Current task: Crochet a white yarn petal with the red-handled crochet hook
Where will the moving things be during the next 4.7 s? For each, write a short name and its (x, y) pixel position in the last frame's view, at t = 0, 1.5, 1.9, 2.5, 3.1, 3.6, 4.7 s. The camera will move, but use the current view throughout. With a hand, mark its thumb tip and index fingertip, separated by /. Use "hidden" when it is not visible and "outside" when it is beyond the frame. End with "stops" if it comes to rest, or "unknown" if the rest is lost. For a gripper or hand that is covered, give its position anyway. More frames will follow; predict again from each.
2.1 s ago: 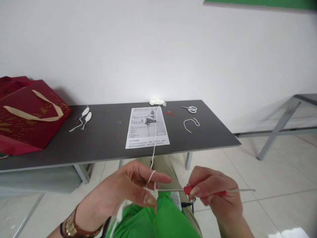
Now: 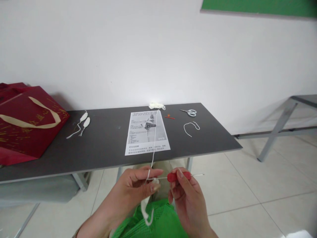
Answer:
red-handled crochet hook: (177, 177) hidden (182, 163) (190, 154) (179, 147) (185, 150) (187, 162)
white yarn petal in progress: (150, 190) hidden hidden (177, 168) (166, 165) (172, 167) (162, 162)
left hand: (162, 186)/(164, 174) (145, 181)/(134, 183) (143, 169)/(137, 176) (133, 146)/(139, 147) (157, 138)/(170, 143) (155, 149)/(162, 130) (167, 153)/(152, 131)

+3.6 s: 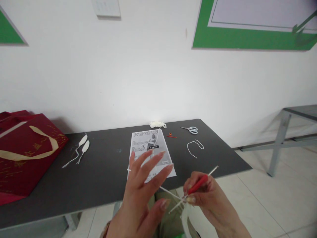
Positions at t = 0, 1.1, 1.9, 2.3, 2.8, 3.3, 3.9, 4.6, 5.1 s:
red-handled crochet hook: (197, 186) (201, 202) (203, 201) (196, 193) (194, 194) (196, 196) (194, 204) (203, 205) (213, 204)
white yarn petal in progress: (185, 212) (172, 203) (176, 204) (173, 207) (171, 207) (170, 205) (168, 211) (176, 230) (175, 237)
left hand: (166, 192)/(171, 167) (177, 191)/(157, 160) (180, 191)/(158, 161) (179, 198)/(158, 163) (177, 199)/(157, 165) (177, 195)/(157, 165) (179, 203)/(166, 168) (187, 226)/(180, 178) (185, 235)/(180, 181)
right hand: (187, 200)/(192, 190) (179, 197)/(186, 195) (183, 196)/(189, 194) (190, 190)/(187, 190) (190, 195)/(189, 192) (187, 196)/(186, 195) (189, 205)/(189, 200) (206, 197)/(204, 203) (216, 199)/(214, 203)

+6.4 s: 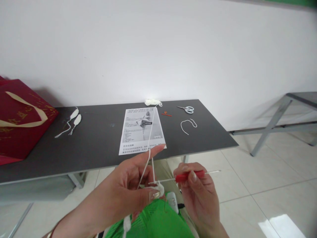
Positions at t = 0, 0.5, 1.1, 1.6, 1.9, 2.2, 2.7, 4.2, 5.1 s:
red-handled crochet hook: (188, 177) (183, 172) (208, 176) (210, 215) (176, 212) (181, 203) (170, 195) (211, 196) (185, 170)
white yarn petal in progress: (154, 189) (156, 197) (155, 195) (150, 182) (148, 174) (149, 178) (145, 180) (151, 197) (151, 180)
left hand: (165, 188)/(161, 146) (169, 198)/(165, 151) (163, 191)/(163, 151) (155, 178)/(157, 145) (151, 174)/(152, 143) (152, 173)/(143, 144) (154, 166)/(141, 140) (156, 198)/(158, 200) (157, 177)/(158, 146)
right hand: (191, 171)/(187, 170) (189, 161)/(186, 169) (211, 177)/(203, 179) (192, 214)/(184, 203) (175, 228)/(163, 215) (177, 213)/(170, 204) (173, 206)/(160, 200) (203, 204)/(194, 202) (186, 163)/(182, 166)

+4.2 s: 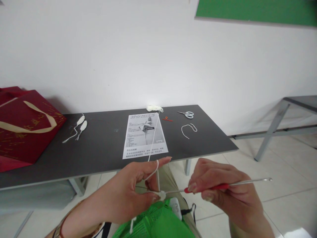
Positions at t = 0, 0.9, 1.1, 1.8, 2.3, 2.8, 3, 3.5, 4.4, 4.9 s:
red-handled crochet hook: (207, 188) (185, 170) (185, 171) (181, 169) (184, 175) (185, 183) (189, 186) (198, 187) (206, 191) (194, 180)
white yarn petal in progress: (156, 195) (154, 180) (154, 180) (156, 176) (155, 173) (153, 179) (153, 183) (152, 187) (149, 200) (151, 195)
left hand: (160, 196)/(161, 197) (160, 177)/(160, 148) (160, 175)/(163, 169) (162, 171)/(157, 149) (162, 167)/(153, 145) (164, 177)/(161, 152) (166, 183)/(163, 156) (163, 190)/(163, 161) (162, 214)/(171, 179) (161, 196)/(167, 172)
right hand: (200, 195)/(192, 193) (186, 164)/(183, 167) (185, 165)/(181, 167) (180, 165)/(177, 166) (178, 173)/(176, 169) (181, 184)/(178, 180) (187, 187)/(182, 183) (199, 190)/(193, 185) (206, 200)/(198, 195) (195, 178)/(191, 178)

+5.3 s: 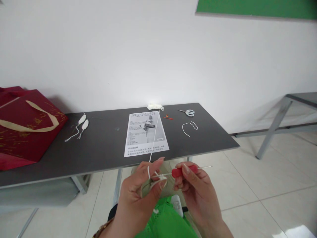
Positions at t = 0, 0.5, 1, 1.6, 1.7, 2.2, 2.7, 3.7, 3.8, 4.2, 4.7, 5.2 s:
red-handled crochet hook: (183, 171) (171, 190) (187, 186) (200, 186) (201, 186) (207, 191) (207, 192) (213, 196) (209, 193) (196, 177) (182, 171) (180, 167)
white yarn petal in progress: (158, 182) (155, 182) (154, 184) (153, 190) (153, 190) (152, 200) (152, 199) (151, 202) (151, 202) (153, 197) (159, 184) (153, 177)
left hand: (164, 179)/(162, 160) (164, 175)/(157, 150) (165, 184)/(162, 158) (165, 195)/(165, 166) (166, 197)/(166, 166) (162, 213)/(171, 175) (162, 208)/(166, 170) (162, 217)/(170, 179) (161, 215)/(170, 182) (163, 204)/(171, 179) (169, 181)/(169, 161) (162, 176)/(161, 163)
right hand: (183, 166)/(178, 168) (166, 203)/(163, 194) (184, 189)/(180, 185) (203, 189)/(197, 185) (205, 189)/(198, 185) (208, 199)/(200, 196) (208, 200)/(199, 194) (203, 204)/(201, 204) (204, 199)/(199, 197) (197, 173)/(193, 176) (182, 166)/(179, 166) (182, 163)/(178, 163)

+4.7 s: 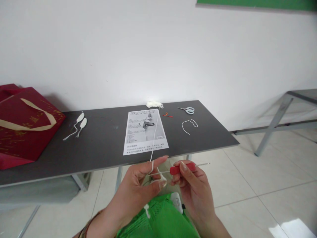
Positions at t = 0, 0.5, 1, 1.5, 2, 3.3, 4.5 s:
red-handled crochet hook: (181, 169) (180, 166) (179, 166) (174, 188) hidden (193, 170) (175, 215)
white yarn petal in progress: (158, 182) (152, 176) (152, 180) (154, 176) (155, 181) (159, 198) (153, 180)
left hand: (168, 180)/(168, 160) (161, 175)/(161, 162) (163, 177)/(159, 177) (161, 169)/(159, 155) (164, 178)/(158, 150) (165, 202)/(169, 194) (154, 178)/(158, 181)
right hand: (182, 165)/(178, 164) (181, 161)/(177, 162) (180, 161)/(177, 162) (168, 189)/(163, 180) unknown

